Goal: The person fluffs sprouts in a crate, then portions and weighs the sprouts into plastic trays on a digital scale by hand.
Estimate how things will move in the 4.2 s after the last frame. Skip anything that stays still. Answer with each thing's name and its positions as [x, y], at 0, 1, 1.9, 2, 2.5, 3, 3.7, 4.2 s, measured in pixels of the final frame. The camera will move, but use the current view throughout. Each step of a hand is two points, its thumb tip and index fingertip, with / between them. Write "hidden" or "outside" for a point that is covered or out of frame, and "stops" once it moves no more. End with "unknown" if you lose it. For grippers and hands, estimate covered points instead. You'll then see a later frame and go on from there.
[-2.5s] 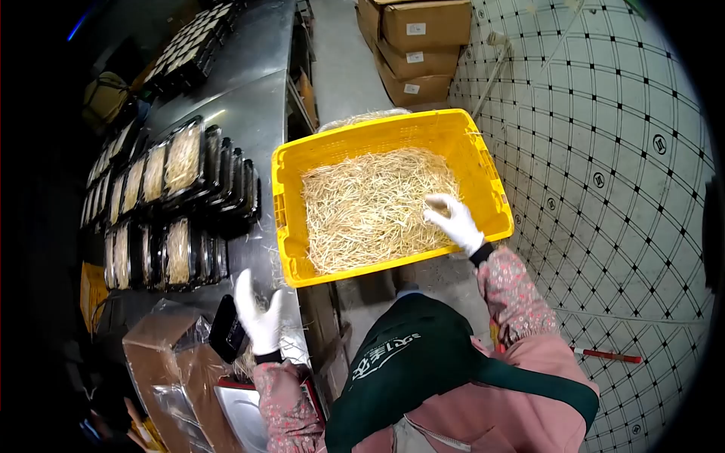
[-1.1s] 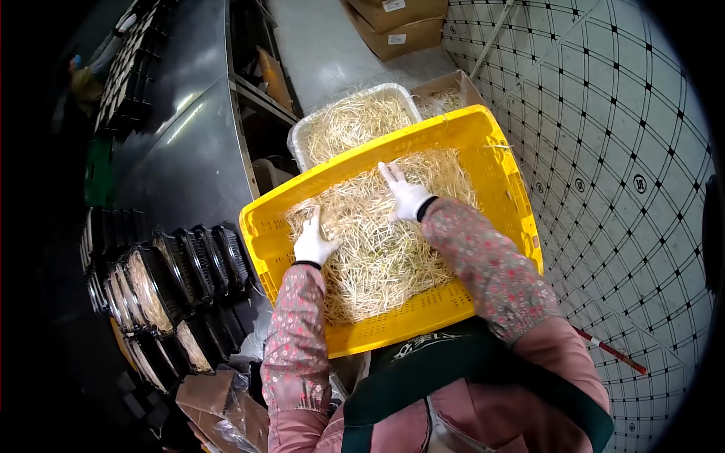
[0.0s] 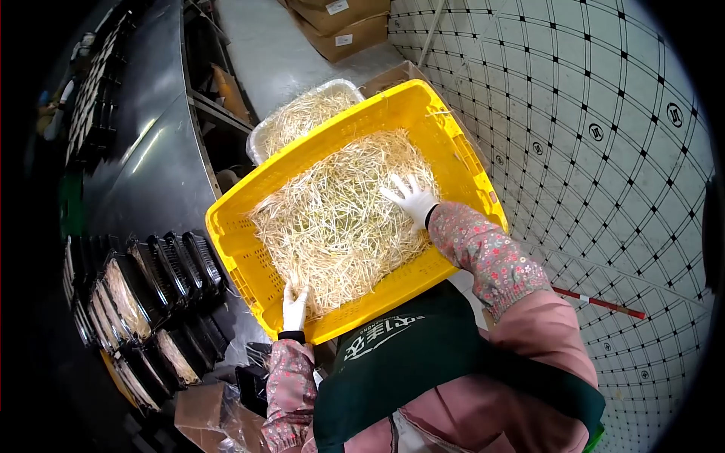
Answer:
left hand: [306, 288]/[291, 277] [302, 288]/[289, 283] [308, 276]/[306, 262] [306, 286]/[309, 271] [333, 301]/[309, 255] [322, 276]/[290, 227] [314, 264]/[311, 236] [317, 243]/[307, 182]
right hand: [417, 230]/[382, 188] [406, 186]/[404, 170] [318, 275]/[307, 247] [310, 270]/[290, 243] [356, 281]/[310, 254] [348, 259]/[300, 218] [326, 212]/[315, 185] [351, 234]/[325, 177]

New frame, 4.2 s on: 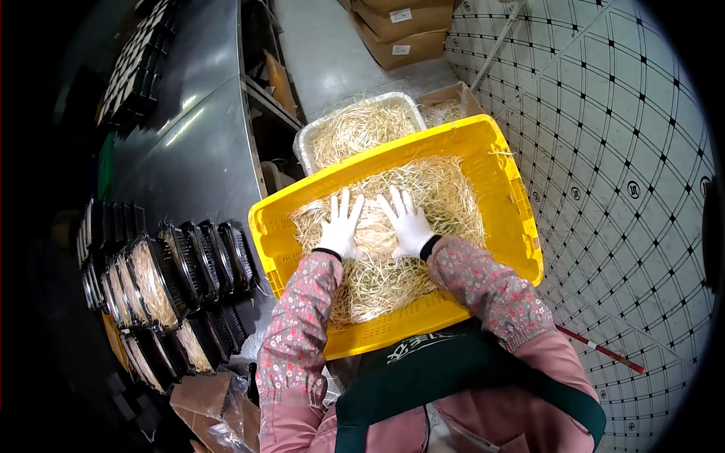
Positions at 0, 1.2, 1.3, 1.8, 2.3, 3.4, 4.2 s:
black plastic tray: [263, 387] [263, 387] [263, 387] [263, 387] [265, 385] [284, 440] [301, 452]
handful of bean sprouts: hidden [375, 229] [374, 233] [365, 223] [367, 221] [287, 441] [301, 446]
left hand: [361, 258]/[361, 196] [355, 264]/[328, 244] [354, 259]/[338, 248] [345, 290]/[335, 273] [266, 419]/[266, 426] outside outside
right hand: [397, 255]/[382, 196] [378, 195]/[385, 168] [363, 218]/[376, 183] [377, 238]/[373, 197] [385, 241]/[368, 205] outside outside

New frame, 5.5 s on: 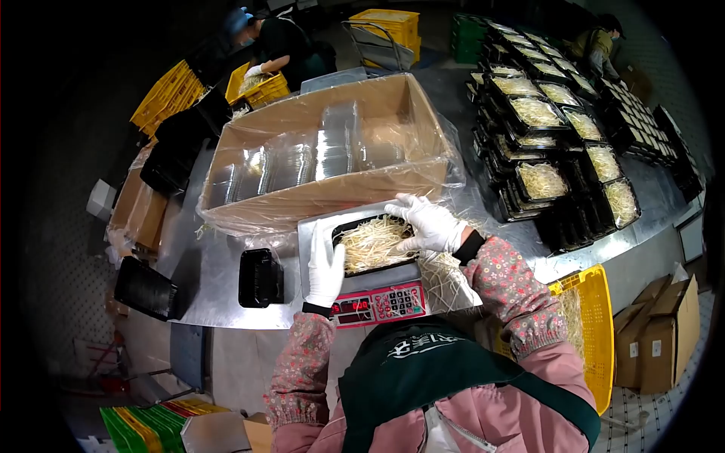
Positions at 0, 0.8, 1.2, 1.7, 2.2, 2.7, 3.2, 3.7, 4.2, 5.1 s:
black plastic tray: [375, 243] [379, 242] [372, 236] stops
loose pile of bean sprouts: [444, 266] [444, 266] [444, 266] [444, 266] [449, 241] [468, 241] [474, 250] [478, 250] [476, 251] [483, 255]
left hand: [343, 246]/[323, 221] [382, 259]/[347, 216] [385, 263]/[371, 223] [383, 248]/[366, 212] [453, 288]/[464, 242] [441, 253]/[440, 250] [463, 281]/[461, 234] [456, 260]/[453, 253] [456, 278]/[452, 244] [454, 264]/[461, 244]
right hand: [402, 246]/[389, 204] [399, 215]/[397, 208] [374, 251]/[375, 227] [390, 224]/[391, 194] [468, 279]/[466, 229] [492, 231]/[494, 228] [492, 262]/[496, 218] [503, 248]/[502, 247] [493, 257]/[492, 229] [495, 235]/[494, 233]

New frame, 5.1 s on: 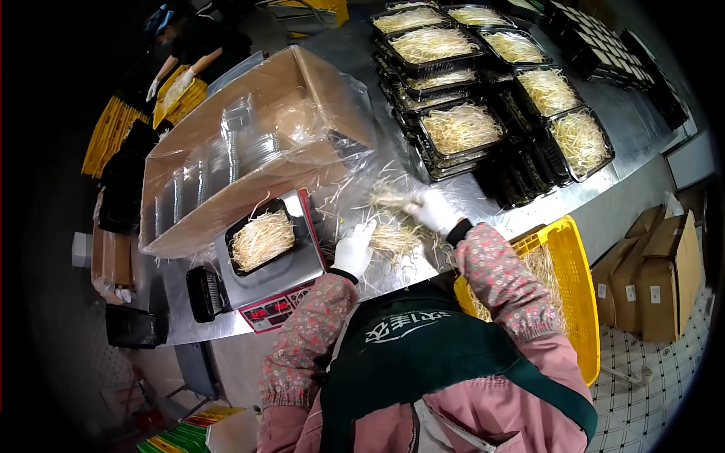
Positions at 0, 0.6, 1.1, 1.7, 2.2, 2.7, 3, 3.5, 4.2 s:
loose pile of bean sprouts: [392, 236] [365, 243] [369, 233] [266, 313] stops
left hand: [369, 247]/[372, 223] [389, 305]/[393, 288] [332, 322]/[336, 306] [238, 250]/[221, 230] [255, 249]/[244, 228] [260, 265]/[226, 228] [267, 246]/[252, 217] [239, 258]/[221, 229] [272, 244]/[255, 213]
right hand: [407, 207]/[408, 204] [390, 240]/[387, 216] [392, 227]/[395, 213] [259, 253]/[241, 228] [294, 209]/[295, 202] [271, 242]/[248, 195] [278, 230]/[284, 224] [331, 203]/[339, 185] [233, 210]/[243, 192]

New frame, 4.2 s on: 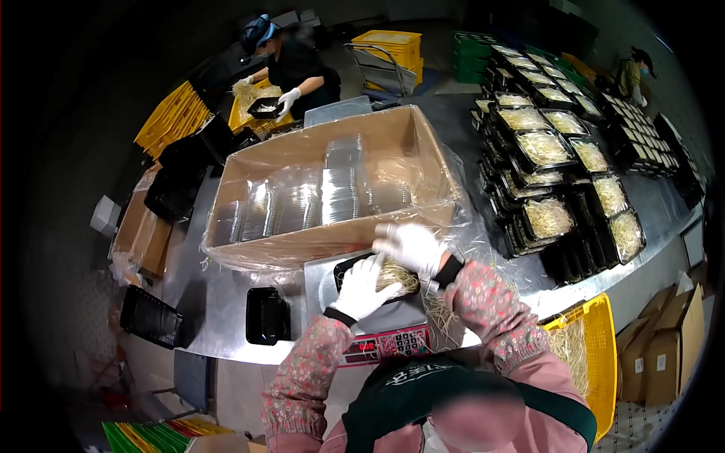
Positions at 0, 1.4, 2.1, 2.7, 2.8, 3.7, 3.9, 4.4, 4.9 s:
handful of bean sprouts: [393, 277] [368, 287] [381, 285] [381, 287] [381, 287] [376, 283] stops
left hand: [395, 287]/[382, 254] [289, 267]/[292, 253] [323, 261]/[333, 242] [319, 259]/[323, 243] [288, 263]/[292, 245] [334, 276]/[330, 271] [336, 275]/[342, 269] [347, 312]/[347, 310] [350, 309]/[362, 313]
right hand: [378, 246]/[383, 231] [373, 285]/[370, 249] [389, 289]/[391, 247] [478, 276]/[477, 263] [482, 281]/[484, 261] [402, 258]/[408, 258] [399, 257]/[402, 255] [414, 291]/[418, 287] [402, 248]/[414, 249]

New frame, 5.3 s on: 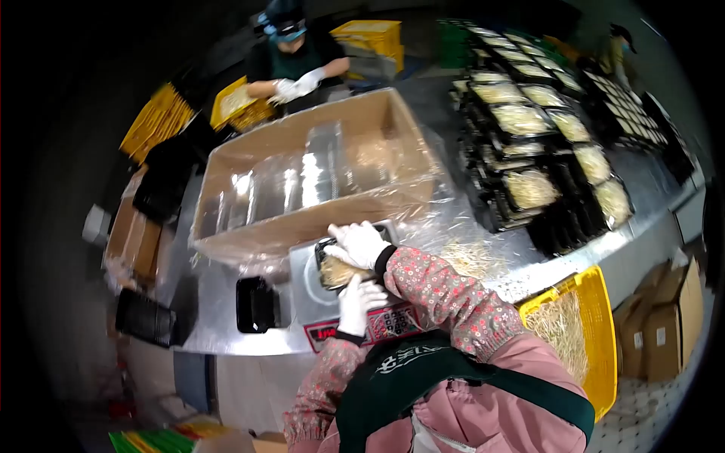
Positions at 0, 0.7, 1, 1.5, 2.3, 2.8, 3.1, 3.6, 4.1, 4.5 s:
black plastic tray: [351, 260] [537, 180] stops
black plastic tray: [257, 305] [257, 305] [257, 305] [257, 305] [262, 301] [254, 304] [253, 306] [256, 304] [450, 240] [481, 268]
handful of bean sprouts: [343, 268] [536, 179] [542, 176] stops
loose pile of bean sprouts: [468, 259] [468, 259] [468, 259] [460, 263] [445, 273] [445, 273] [439, 271] [439, 272] [451, 289] [451, 289]
clear plastic lid: [349, 260] [537, 179] [542, 175] stops
left hand: [353, 275]/[371, 282] [351, 263]/[358, 262] [342, 250]/[321, 233] [452, 281]/[452, 264] [259, 298]/[247, 295] [265, 314]/[259, 313] [261, 318]/[255, 315] [253, 318]/[248, 317] [424, 267]/[428, 262] [481, 291]/[489, 266]
right hand: [329, 251]/[333, 231] [549, 192]/[560, 191] [563, 199]/[559, 199] [460, 256]/[464, 239] [526, 256]/[535, 246] [519, 237]/[525, 229] [466, 277]/[464, 267] [473, 292]/[475, 295] [485, 354]/[490, 341] [548, 410]/[556, 402]

